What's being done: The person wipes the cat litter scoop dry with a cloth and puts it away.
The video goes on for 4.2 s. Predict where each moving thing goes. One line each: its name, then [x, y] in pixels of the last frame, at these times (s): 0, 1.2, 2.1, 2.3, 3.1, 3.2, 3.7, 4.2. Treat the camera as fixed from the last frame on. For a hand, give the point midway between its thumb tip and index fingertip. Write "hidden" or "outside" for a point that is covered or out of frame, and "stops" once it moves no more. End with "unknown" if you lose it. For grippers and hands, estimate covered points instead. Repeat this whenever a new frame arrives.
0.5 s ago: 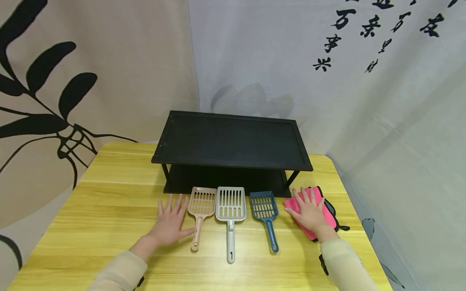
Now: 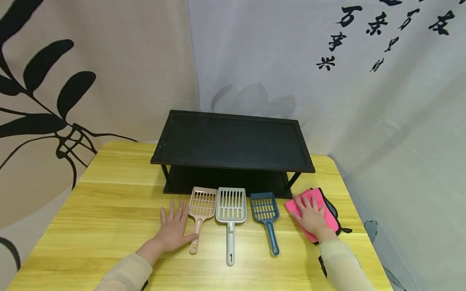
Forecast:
peach litter scoop: [201, 209] [197, 206] [197, 203] [200, 204] [217, 205] [218, 205] [225, 209] [219, 210]
pink cloth with black trim: [315, 215] [318, 222] [306, 217] [305, 216] [276, 210] [270, 210] [255, 208] [238, 219]
left hand: [189, 219] [175, 218] [173, 211] [177, 211] [192, 210] [194, 210] [201, 210] [208, 209]
right hand: [288, 204] [296, 210] [302, 198] [303, 197] [271, 192] [266, 190] [246, 190] [227, 199]

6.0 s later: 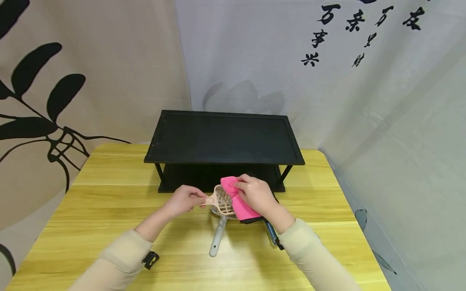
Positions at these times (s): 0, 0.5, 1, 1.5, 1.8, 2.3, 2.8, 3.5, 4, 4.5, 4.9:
peach litter scoop: [221, 200] [221, 204] [214, 189] [210, 191] [215, 192] [217, 195] [222, 214] [222, 213] [231, 213] [226, 214] [219, 204]
pink cloth with black trim: [241, 200] [244, 207] [254, 200] [227, 210] [232, 208] [254, 199] [249, 198] [255, 205] [230, 187] [243, 198] [252, 204]
left hand: [202, 199] [203, 202] [189, 196] [192, 199] [193, 200] [191, 200] [197, 209] [194, 207] [201, 205] [195, 205] [189, 199]
right hand: [232, 188] [230, 193] [246, 184] [219, 194] [226, 192] [249, 184] [238, 183] [241, 192] [230, 185] [233, 191] [246, 186]

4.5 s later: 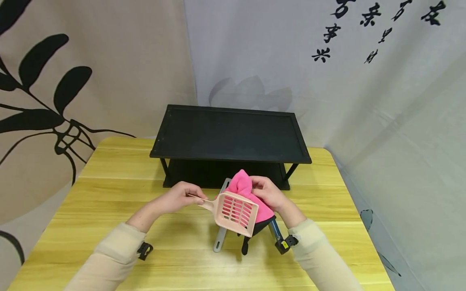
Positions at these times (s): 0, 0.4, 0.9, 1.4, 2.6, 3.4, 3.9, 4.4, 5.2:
peach litter scoop: [232, 212] [224, 201] [212, 178] [209, 154] [194, 141] [192, 134] [192, 132] [192, 128] [192, 126]
pink cloth with black trim: [248, 196] [258, 202] [283, 199] [303, 201] [308, 203] stops
left hand: [201, 202] [194, 196] [181, 181] [179, 165] [179, 164] [186, 164] [189, 168] [191, 164] [197, 180]
right hand: [239, 188] [252, 184] [282, 180] [302, 183] [308, 184] [305, 184] stops

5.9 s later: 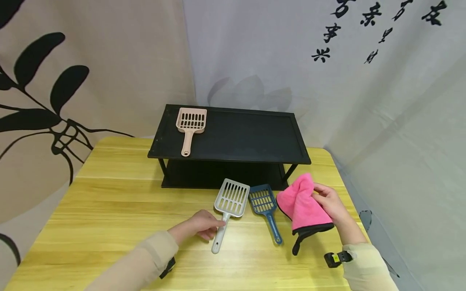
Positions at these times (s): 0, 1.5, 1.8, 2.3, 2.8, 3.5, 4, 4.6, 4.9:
white litter scoop: [229, 206] [223, 199] [226, 199] [229, 200] [231, 201] [233, 202] [236, 199] [232, 206] [230, 208]
pink cloth with black trim: [303, 206] [294, 202] [283, 198] [272, 196] [257, 208] [250, 219] [260, 214] [267, 201] [246, 209]
left hand: [218, 226] [196, 205] [199, 203] [202, 204] [210, 203] [215, 202] [212, 200] [205, 204] [214, 206]
right hand: [303, 189] [292, 186] [282, 183] [269, 181] [246, 192] [237, 207] [248, 200] [258, 186] [235, 194]

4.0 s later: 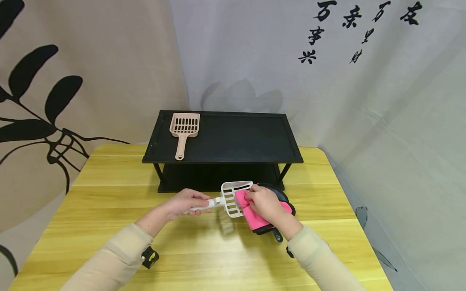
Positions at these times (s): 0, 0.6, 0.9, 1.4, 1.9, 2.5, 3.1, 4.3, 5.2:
white litter scoop: [229, 200] [226, 206] [224, 208] [227, 210] [219, 201] [219, 200] [221, 200] [223, 214] [221, 211]
pink cloth with black trim: [255, 213] [261, 201] [241, 209] [258, 209] [270, 205] [240, 211] [251, 210] [247, 203] [262, 212]
left hand: [207, 202] [200, 206] [209, 207] [202, 209] [192, 208] [196, 208] [195, 208] [197, 210] [191, 207]
right hand: [243, 200] [251, 186] [230, 195] [248, 193] [260, 188] [233, 193] [245, 192] [235, 189] [249, 197]

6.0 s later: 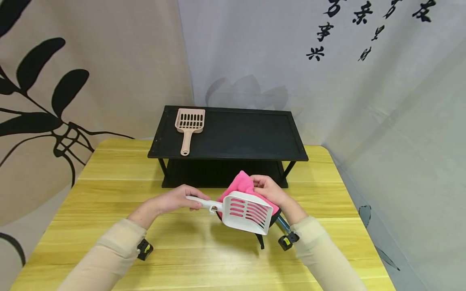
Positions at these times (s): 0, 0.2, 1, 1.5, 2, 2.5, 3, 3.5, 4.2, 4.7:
white litter scoop: [237, 211] [235, 209] [228, 191] [230, 172] [233, 154] [224, 142] [226, 141] [226, 141] [225, 132] [225, 129]
pink cloth with black trim: [245, 188] [257, 194] [289, 196] [308, 196] stops
left hand: [202, 204] [200, 204] [195, 196] [197, 182] [205, 169] [207, 157] [209, 168] [216, 175] [222, 171] [226, 166]
right hand: [243, 188] [249, 188] [290, 178] [312, 178] [313, 179] stops

